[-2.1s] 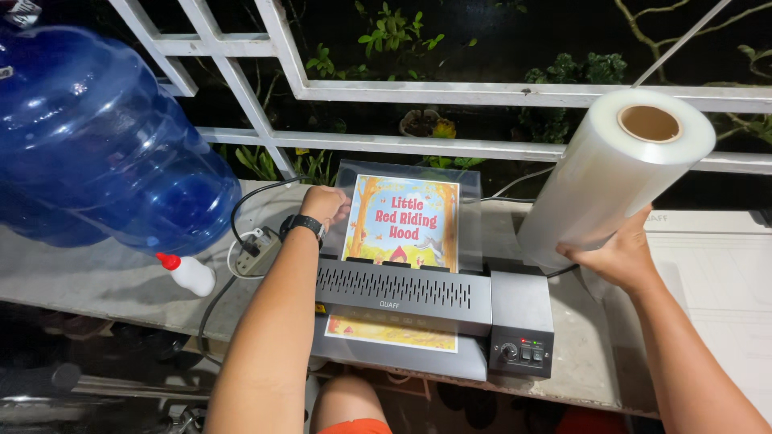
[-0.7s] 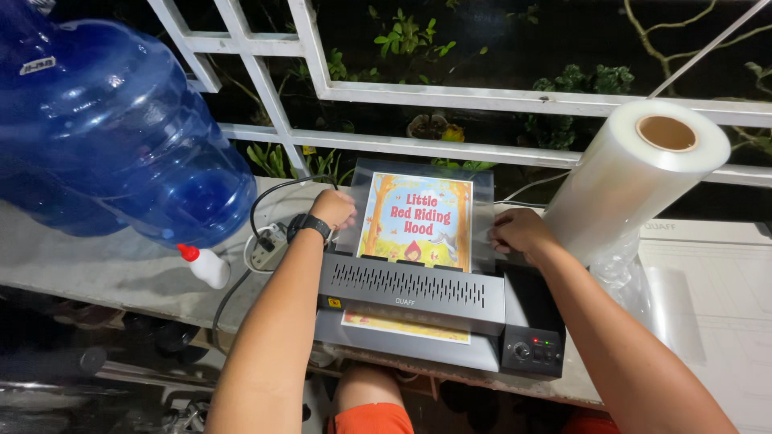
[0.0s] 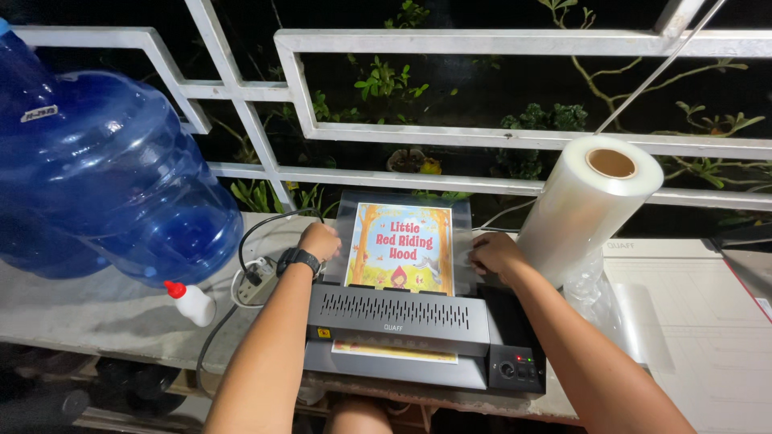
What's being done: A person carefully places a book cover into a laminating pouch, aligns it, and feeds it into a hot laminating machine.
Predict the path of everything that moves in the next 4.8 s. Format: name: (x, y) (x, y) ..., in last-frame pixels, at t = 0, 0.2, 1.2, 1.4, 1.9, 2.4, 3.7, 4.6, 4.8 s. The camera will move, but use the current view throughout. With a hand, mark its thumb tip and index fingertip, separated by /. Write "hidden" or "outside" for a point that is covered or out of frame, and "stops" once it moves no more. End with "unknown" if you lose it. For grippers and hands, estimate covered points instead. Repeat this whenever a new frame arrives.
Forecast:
Little Red Riding Hood cover in laminating pouch: (401, 266) (402, 261) (395, 257) (394, 259) (395, 256) (397, 253) (399, 245) stops
right hand: (470, 256)/(471, 247) (471, 255)/(470, 246) (466, 252)/(464, 246) (465, 253)/(463, 247) (466, 254)/(464, 247) (467, 250)/(464, 244) (463, 245)/(466, 232) (465, 245)/(463, 238) (463, 245)/(461, 238)

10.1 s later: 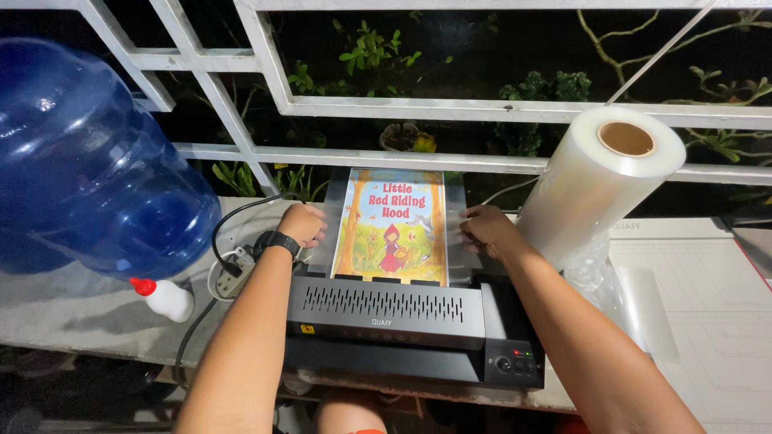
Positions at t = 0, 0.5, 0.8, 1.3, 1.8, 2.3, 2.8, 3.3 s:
Little Red Riding Hood cover in laminating pouch: (393, 219) (393, 219) (394, 218) (394, 218) (393, 216) (393, 209) (398, 202) (392, 241)
left hand: (317, 226)/(323, 217) (317, 225)/(324, 217) (319, 225)/(325, 217) (320, 225)/(325, 216) (320, 222)/(324, 214) (322, 200)/(319, 189) (329, 194)/(332, 179) (316, 226)/(316, 209)
right hand: (459, 227)/(462, 216) (460, 226)/(462, 216) (461, 226)/(463, 216) (462, 225)/(464, 216) (461, 223)/(463, 214) (462, 196)/(459, 193) (460, 186)/(466, 184) (459, 237)/(463, 221)

